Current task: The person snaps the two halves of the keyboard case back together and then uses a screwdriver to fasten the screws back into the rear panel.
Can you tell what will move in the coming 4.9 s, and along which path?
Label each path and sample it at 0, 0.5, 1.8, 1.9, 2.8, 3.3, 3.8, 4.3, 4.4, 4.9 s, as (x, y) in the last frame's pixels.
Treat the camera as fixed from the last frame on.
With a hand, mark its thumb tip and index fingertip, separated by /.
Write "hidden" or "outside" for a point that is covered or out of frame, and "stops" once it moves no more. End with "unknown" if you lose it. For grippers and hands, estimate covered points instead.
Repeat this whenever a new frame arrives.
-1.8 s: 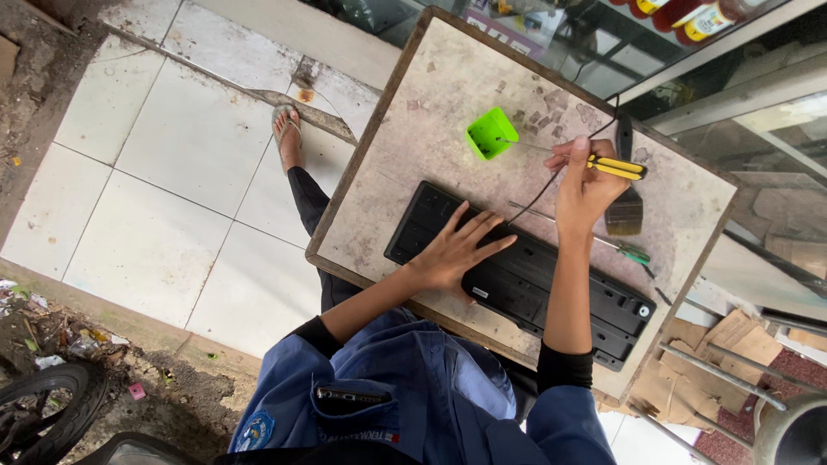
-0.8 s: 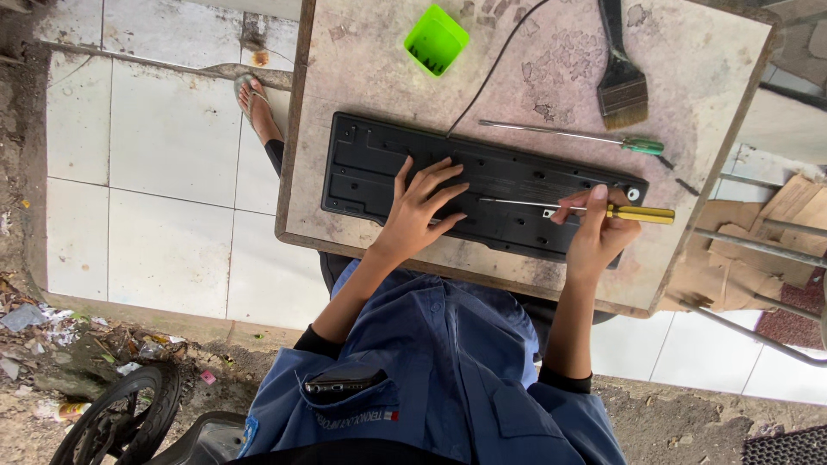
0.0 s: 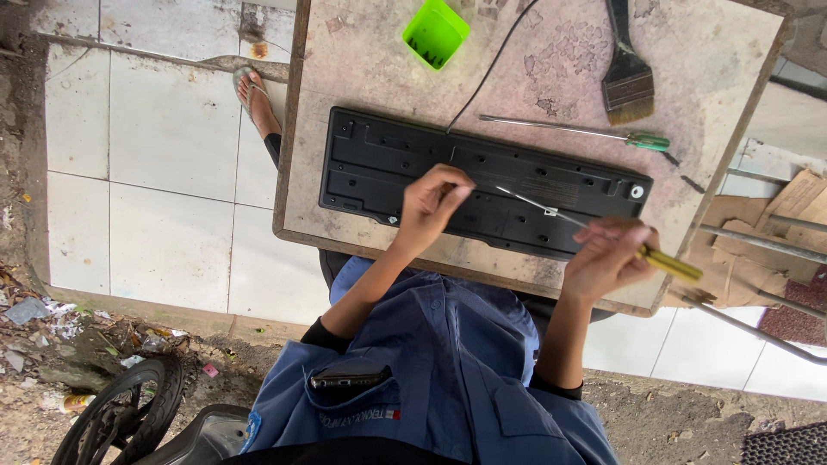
yellow-handled screwdriver: (610, 238) (566, 299) (557, 299) (557, 301) (573, 261) (557, 235) (548, 232) (509, 190) (517, 197) (521, 206)
left hand: (472, 196)/(473, 192) (468, 204)/(481, 202) (468, 206)/(478, 203) (467, 205)/(478, 204) (439, 193)/(445, 177) (449, 196)/(457, 184) (448, 197)/(456, 184) (486, 200)/(495, 192) (490, 199)/(498, 197) (480, 202)/(488, 192)
right hand: (644, 241)/(623, 239) (604, 338)/(573, 317) (592, 338)/(561, 318) (585, 340)/(559, 317) (582, 269)/(563, 266) (553, 219)/(540, 236) (542, 213)/(531, 233) (464, 209)/(479, 188) (486, 217)/(489, 185) (513, 222)/(525, 200)

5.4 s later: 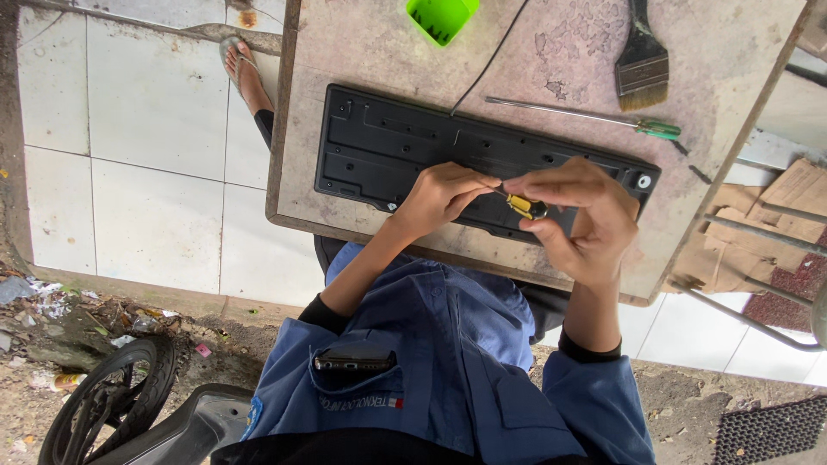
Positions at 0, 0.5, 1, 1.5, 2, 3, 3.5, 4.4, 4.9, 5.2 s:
yellow-handled screwdriver: (519, 201) (537, 206) (557, 193) (551, 195) (548, 195) (573, 200) (648, 220) (651, 239) (660, 234) (667, 241)
left hand: (487, 191)/(502, 188) (496, 197)/(502, 197) (477, 185)/(491, 183) (480, 188)/(485, 191) (479, 188)/(485, 190) (486, 191)/(492, 191) (477, 269)/(498, 146) (459, 240)/(514, 156) (466, 239)/(508, 160) (465, 240)/(494, 162)
right hand: (511, 227)/(523, 198) (521, 222)/(520, 193) (561, 205)/(568, 178) (550, 205)/(560, 182) (549, 206)/(555, 181) (594, 227)/(605, 184) (642, 233)/(626, 209) (640, 247)/(629, 251) (649, 245)/(640, 243) (658, 249)/(646, 253)

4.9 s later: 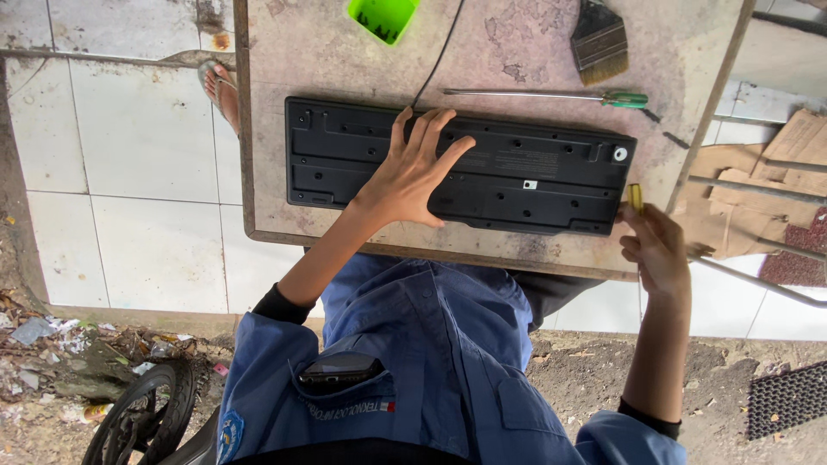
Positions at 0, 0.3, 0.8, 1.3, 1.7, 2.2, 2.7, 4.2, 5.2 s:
black keyboard: (457, 165) (456, 165) (457, 166) (458, 171) (458, 172) (458, 172) (456, 171) (455, 183) (452, 174)
yellow-handled screwdriver: (637, 204) (646, 210) (633, 230) (597, 140) (563, 54) (547, 77) stops
green-handled screwdriver: (548, 96) (548, 96) (548, 96) (548, 96) (548, 96) (573, 102) (505, 304) (498, 283) (491, 274)
left hand: (442, 232)/(469, 148) (442, 233)/(457, 152) (444, 222)/(450, 163) (449, 236)/(441, 165) (447, 241)/(446, 159) (447, 239)/(450, 155) (446, 240)/(451, 153) (444, 243)/(452, 159) (440, 237)/(462, 152)
right hand: (628, 217)/(620, 216) (639, 220)/(627, 225) (636, 237)/(617, 229) unknown

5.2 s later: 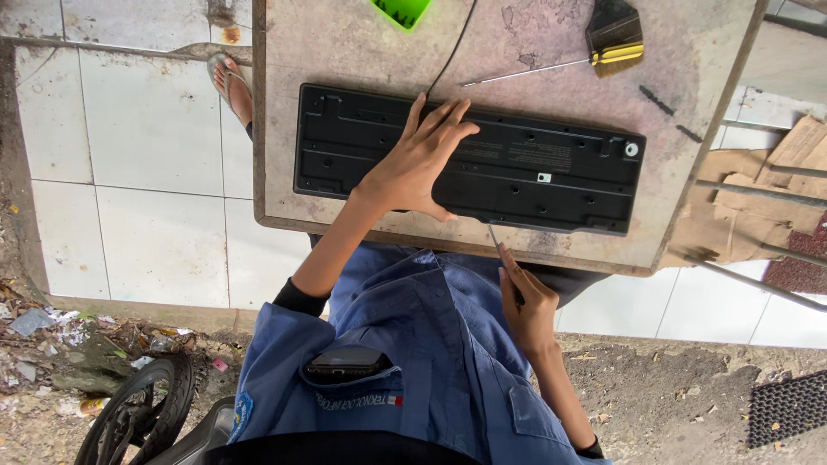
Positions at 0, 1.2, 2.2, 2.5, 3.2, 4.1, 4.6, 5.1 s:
black keyboard: (468, 159) (472, 157) (476, 159) (473, 158) (475, 159) (485, 156) (485, 157) (498, 156)
green-handled screwdriver: (504, 262) (508, 250) (500, 260) (498, 273) (524, 90) stops
left hand: (454, 223)/(479, 136) (457, 220)/(496, 127) (467, 215)/(479, 152) (466, 213)/(477, 152) (471, 224)/(471, 157) (480, 217)/(476, 145) (476, 215)/(480, 148) (488, 217)/(489, 143)
right hand: (504, 280)/(499, 256) (514, 276)/(504, 252) (501, 278)/(491, 258) (518, 304)/(500, 294) (563, 201)/(546, 192) (522, 243)/(529, 217) (519, 229)/(508, 211) (521, 210)/(512, 185)

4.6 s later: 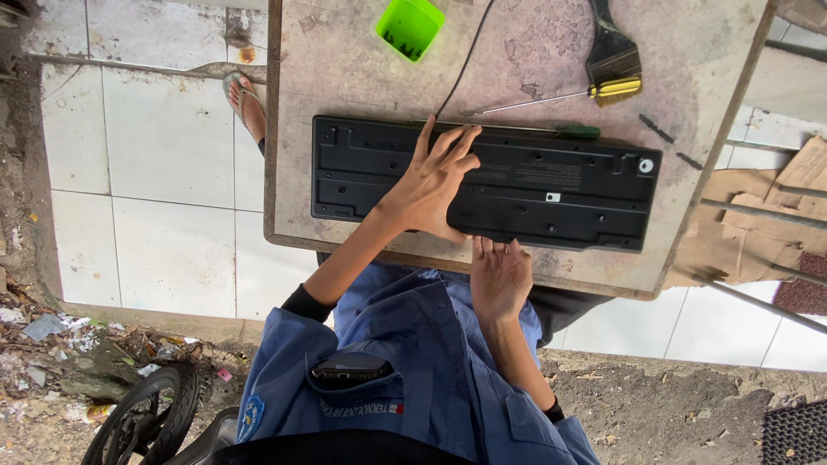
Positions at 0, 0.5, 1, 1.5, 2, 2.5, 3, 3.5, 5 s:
black keyboard: (485, 182) (497, 183) (495, 187) (496, 188) (496, 186) (498, 188) (499, 190) (500, 189) (544, 212)
left hand: (476, 238)/(480, 174) (488, 241)/(488, 171) (495, 250)/(490, 175) (490, 246)/(490, 176) (476, 191)/(478, 191) (473, 167)/(470, 202) (475, 192)/(471, 206) (480, 201)/(476, 200) (486, 213)/(510, 180)
right hand: (519, 251)/(507, 234) (519, 234)/(510, 211) (500, 229)/(496, 200) (499, 233)/(495, 203) (501, 230)/(500, 204) (500, 228)/(502, 200) (501, 229)/(503, 200) (499, 231)/(505, 202) (515, 260)/(541, 230)

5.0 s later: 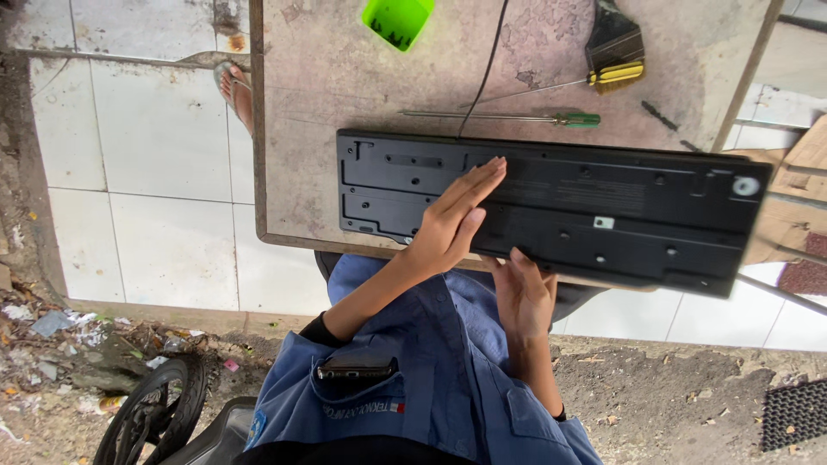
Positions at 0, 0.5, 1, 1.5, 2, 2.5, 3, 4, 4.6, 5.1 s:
black keyboard: (543, 211) (563, 231) (460, 219) (240, 363) (382, 283) (534, 199) (473, 186) (482, 206) (494, 197) (498, 192)
left hand: (483, 213)/(507, 178) (430, 226)/(479, 193) (326, 241)/(372, 190) (207, 311)/(213, 237) (265, 329)/(278, 282) (358, 210)/(316, 179) (356, 187)/(319, 158) (324, 206)/(325, 192) (470, 228)/(471, 186) (470, 206)/(464, 158)
right hand: (514, 257)/(540, 227) (512, 295)/(572, 253) (417, 309)/(431, 263) (315, 339)/(290, 315) (412, 286)/(440, 331) (612, 273)/(649, 222) (519, 225)/(511, 204) (499, 273)/(474, 262) (538, 248)/(565, 206) (536, 228)/(564, 177)

